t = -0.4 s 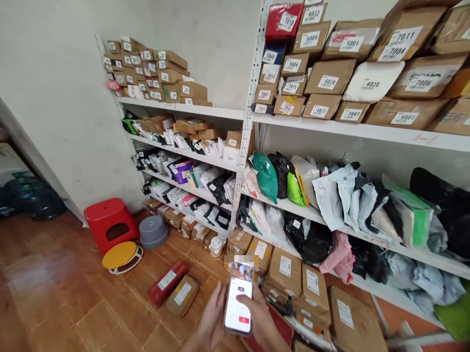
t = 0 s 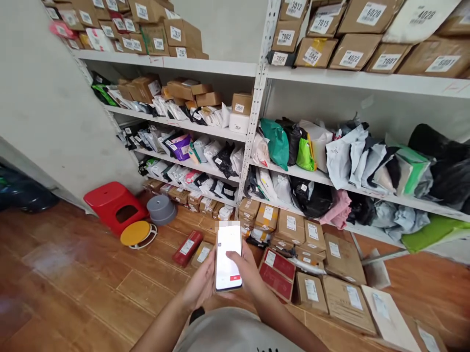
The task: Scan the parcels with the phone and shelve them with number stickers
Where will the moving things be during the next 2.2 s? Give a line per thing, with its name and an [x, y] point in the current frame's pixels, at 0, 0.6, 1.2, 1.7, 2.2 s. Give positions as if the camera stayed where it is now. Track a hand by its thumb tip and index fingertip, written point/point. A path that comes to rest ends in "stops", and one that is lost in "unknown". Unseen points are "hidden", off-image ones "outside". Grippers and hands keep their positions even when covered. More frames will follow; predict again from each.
smartphone: [228, 256] [163, 244] [162, 231] [164, 227] [165, 226]
left hand: [216, 251]/[227, 245] [151, 242]/[168, 231] [150, 234]/[166, 219] [154, 231]/[166, 216] [145, 245]/[166, 215]
right hand: [228, 253]/[230, 243] [169, 252]/[167, 230] [163, 236]/[166, 219] [157, 245]/[170, 213] [167, 234]/[168, 216]

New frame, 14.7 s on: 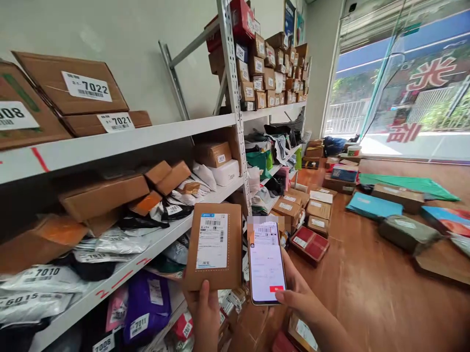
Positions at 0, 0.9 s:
smartphone: [266, 261] [255, 253]
right hand: [276, 295]/[271, 241] [260, 285]/[259, 238]

